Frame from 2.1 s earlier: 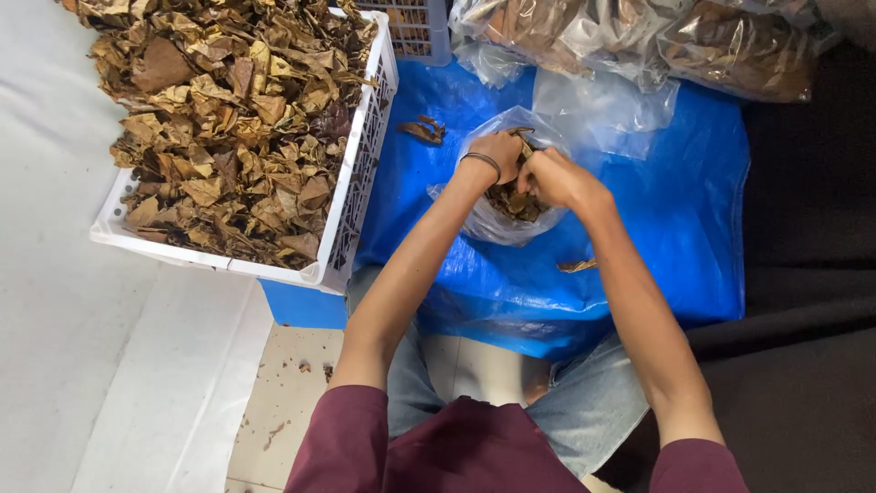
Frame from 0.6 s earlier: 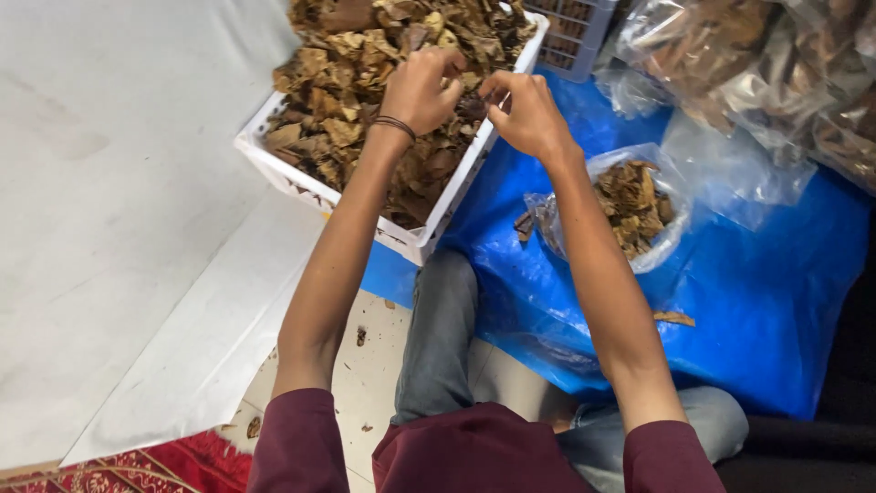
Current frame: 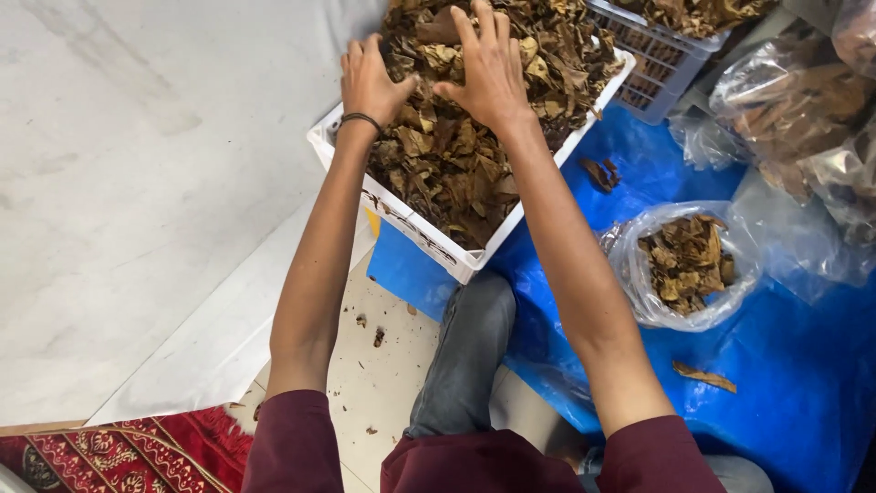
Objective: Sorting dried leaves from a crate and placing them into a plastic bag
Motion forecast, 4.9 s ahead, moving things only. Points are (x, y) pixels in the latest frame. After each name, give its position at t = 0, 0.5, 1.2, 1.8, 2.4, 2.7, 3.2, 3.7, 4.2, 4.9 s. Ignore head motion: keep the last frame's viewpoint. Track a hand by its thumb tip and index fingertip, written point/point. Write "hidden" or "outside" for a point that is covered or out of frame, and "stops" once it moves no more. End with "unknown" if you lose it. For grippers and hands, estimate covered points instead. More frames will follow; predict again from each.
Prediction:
handful of dried brown leaves: hidden hidden hidden hidden (432, 69) (442, 60) (466, 33) (546, 20) (731, 54) outside
left hand: (413, 80)/(378, 40) (411, 85)/(406, 75) (418, 92)/(411, 87) (417, 114)/(417, 101) (421, 91)/(417, 73) (427, 77)/(425, 63) (451, 54)/(451, 32) (532, 30)/(534, 18) (704, 57)/(711, 36) (839, 226)/(863, 211)
right hand: (440, 85)/(458, 4) (446, 81)/(434, 43) (447, 67)/(452, 46) (462, 97)/(446, 73) (447, 84)/(439, 57) (448, 76)/(444, 46) (463, 49)/(470, 15) (547, 30)/outside (731, 60)/(759, 44) (863, 236)/outside

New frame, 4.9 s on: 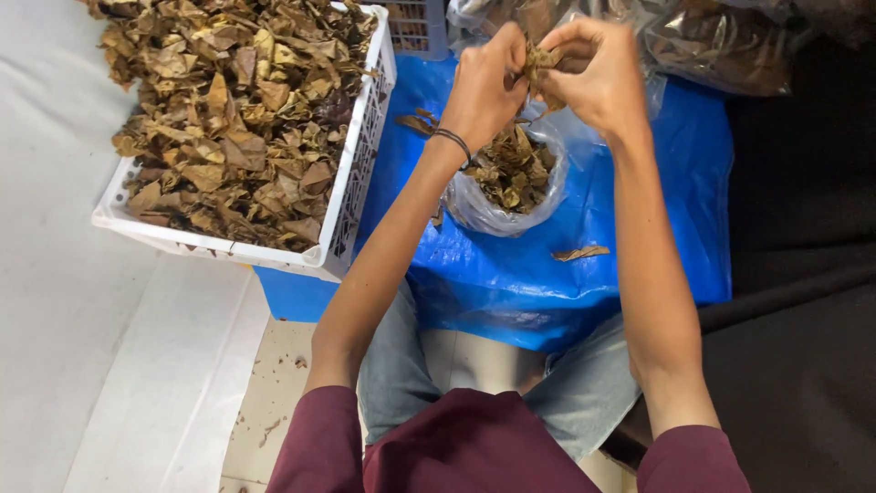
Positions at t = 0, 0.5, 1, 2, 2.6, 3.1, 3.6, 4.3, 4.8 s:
handful of dried brown leaves: (538, 66) (521, 134) (520, 146) (518, 153) hidden hidden hidden hidden hidden
left hand: (521, 82)/(515, 63) (509, 145)/(508, 133) (512, 168)/(515, 148) (517, 164)/(509, 162) (503, 182)/(501, 173) (502, 174)/(499, 173) (500, 175)/(500, 173) (532, 145)/(524, 138) (507, 184)/(506, 170)
right hand: (536, 81)/(543, 53) (518, 149)/(522, 129) (534, 167)/(531, 149) (530, 173)/(527, 172) (523, 173)/(517, 168) (518, 213)/(515, 210) (509, 216)/(508, 206) (546, 166)/(539, 158) (526, 185)/(529, 177)

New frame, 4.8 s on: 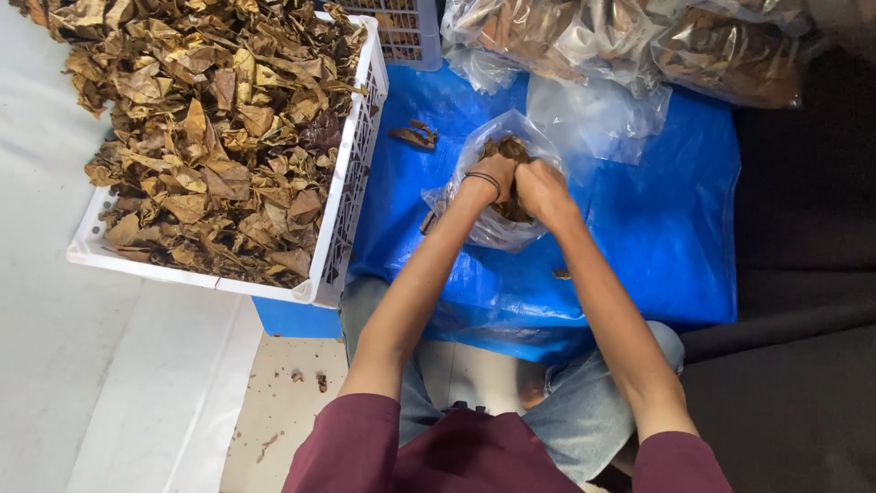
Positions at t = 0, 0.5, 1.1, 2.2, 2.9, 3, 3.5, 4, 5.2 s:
left hand: (504, 195)/(504, 179) (507, 194)/(499, 192) (514, 166)/(514, 144) (186, 179)/(145, 132) (156, 182)/(152, 157) (161, 176)/(148, 163) (164, 197)/(150, 175) (162, 192)/(151, 175) (136, 166)/(143, 151)
right hand: (524, 197)/(527, 188) (527, 197)/(533, 194) (524, 168)/(525, 164) (207, 186)/(150, 107) (211, 140)/(176, 134) (195, 142)/(180, 136) (217, 163)/(196, 159) (195, 238)/(193, 178) (208, 140)/(186, 134)

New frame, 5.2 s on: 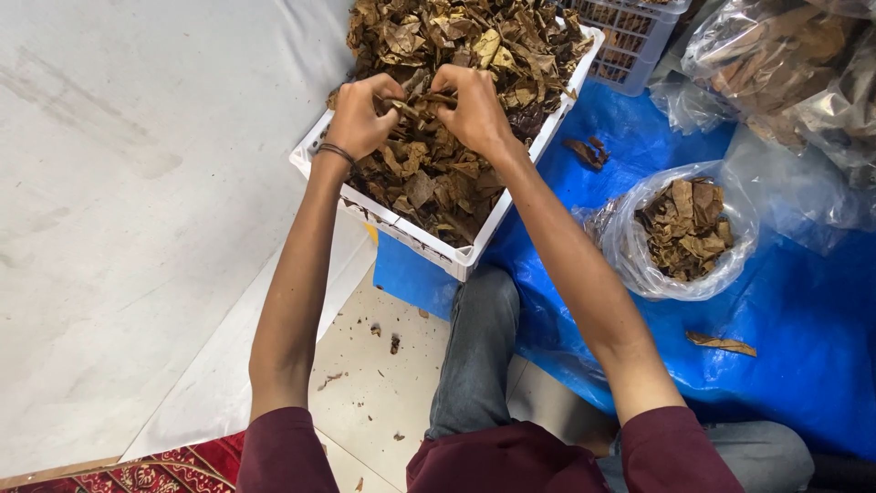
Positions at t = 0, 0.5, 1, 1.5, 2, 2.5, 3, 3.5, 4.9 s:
handful of dried brown leaves: (415, 104) (434, 57) (576, 50) (760, 165) (712, 215) (694, 222) hidden hidden hidden
left hand: (391, 110)/(402, 99) (420, 65)/(412, 58) (550, 61)/(545, 47) (751, 166)/(752, 160) (707, 218)/(707, 218) (662, 246)/(674, 220) (681, 263)/(677, 242) (703, 234)/(712, 218) (663, 239)/(661, 231)
right hand: (446, 107)/(435, 96) (461, 68)/(455, 48) (597, 69)/(605, 47) (756, 181)/(782, 161) (705, 225)/(718, 209) (721, 246)/(708, 215) (730, 262)/(721, 215) (731, 234)/(756, 216) (713, 250)/(712, 239)

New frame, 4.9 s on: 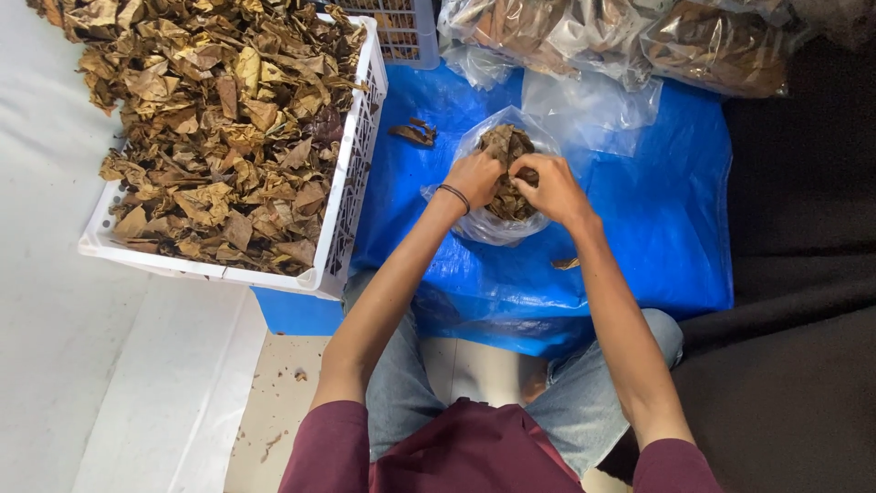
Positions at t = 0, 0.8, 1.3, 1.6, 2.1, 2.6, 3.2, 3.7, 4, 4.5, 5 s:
left hand: (493, 184)/(490, 177) (476, 162)/(489, 151) (331, 127)/(338, 111) (208, 160)/(217, 147) (178, 237)/(175, 207) (158, 228)/(158, 213) (117, 211)/(117, 198) (149, 235)/(146, 205) (173, 261)/(159, 207) (141, 240)/(140, 224) (137, 210)/(137, 200)
right hand: (518, 180)/(512, 170) (508, 156)/(513, 159) (385, 134)/(382, 123) (267, 178)/(251, 154) (225, 233)/(181, 203) (200, 190)/(177, 181) (156, 161)/(119, 147) (186, 221)/(159, 200) (197, 198)/(154, 188) (190, 185)/(167, 184) (183, 182)/(158, 170)

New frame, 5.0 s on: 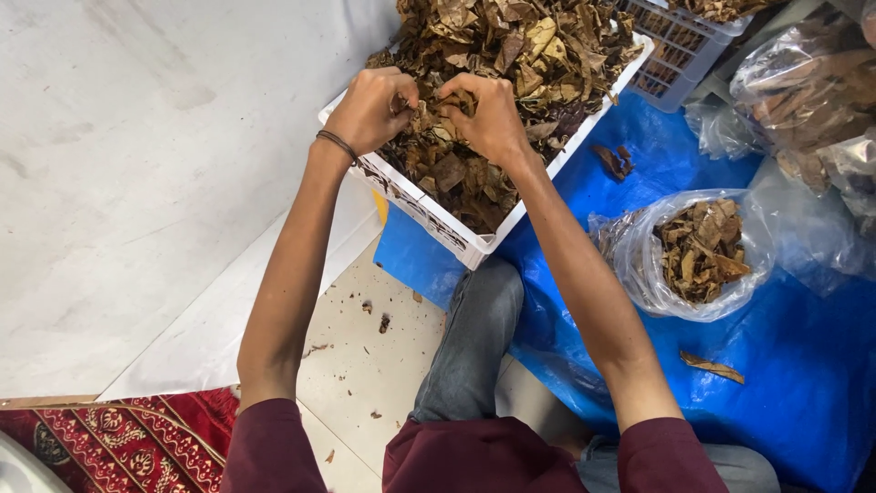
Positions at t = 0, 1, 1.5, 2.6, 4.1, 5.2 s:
open clear plastic bag of dried leaves: (694, 253) (694, 253) (694, 253) (694, 253) (707, 271) (705, 275)
handful of dried brown leaves: (431, 107) (665, 137) (791, 229) (756, 265) hidden hidden
left hand: (403, 116)/(410, 109) (628, 127)/(637, 120) (753, 218)/(769, 212) (726, 268)/(752, 249) (688, 315)/(721, 289) (725, 315)/(766, 293)
right hand: (449, 113)/(441, 92) (668, 138)/(682, 116) (804, 236)/(816, 212) (768, 270)/(784, 253) (793, 286)/(781, 294) (821, 289)/(809, 294)

